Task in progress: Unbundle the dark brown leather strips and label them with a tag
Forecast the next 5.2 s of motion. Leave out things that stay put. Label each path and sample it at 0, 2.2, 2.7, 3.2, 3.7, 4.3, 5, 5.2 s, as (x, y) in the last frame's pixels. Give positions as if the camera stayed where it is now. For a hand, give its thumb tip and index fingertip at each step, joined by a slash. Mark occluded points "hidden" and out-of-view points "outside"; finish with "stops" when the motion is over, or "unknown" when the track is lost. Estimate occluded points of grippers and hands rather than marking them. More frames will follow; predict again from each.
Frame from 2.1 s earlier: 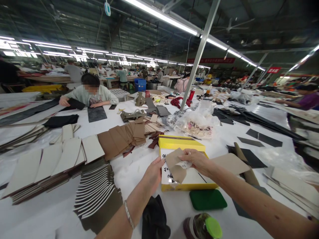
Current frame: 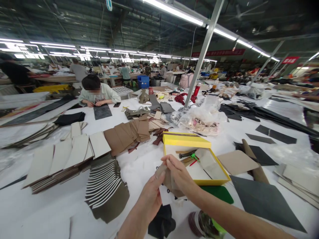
white handwritten paper tags: (163, 188) hidden hidden hidden outside hidden hidden hidden
beige cardboard pieces: (170, 179) hidden hidden hidden outside hidden hidden hidden
yellow box with hinged lid: (193, 161) (196, 164) (195, 165) (189, 168) stops
right hand: (167, 160)/(163, 161) (217, 156)/(209, 150) (221, 179)/(204, 168) (218, 189)/(205, 175) outside unknown

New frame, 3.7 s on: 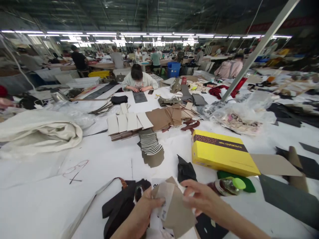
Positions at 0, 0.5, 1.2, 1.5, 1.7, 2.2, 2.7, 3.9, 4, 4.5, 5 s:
white handwritten paper tags: (159, 189) outside hidden hidden hidden hidden hidden hidden hidden hidden hidden
beige cardboard pieces: (175, 207) outside hidden hidden hidden hidden hidden hidden hidden hidden hidden
left hand: (168, 201)/(169, 191) outside unknown
right hand: (186, 198)/(182, 188) outside unknown

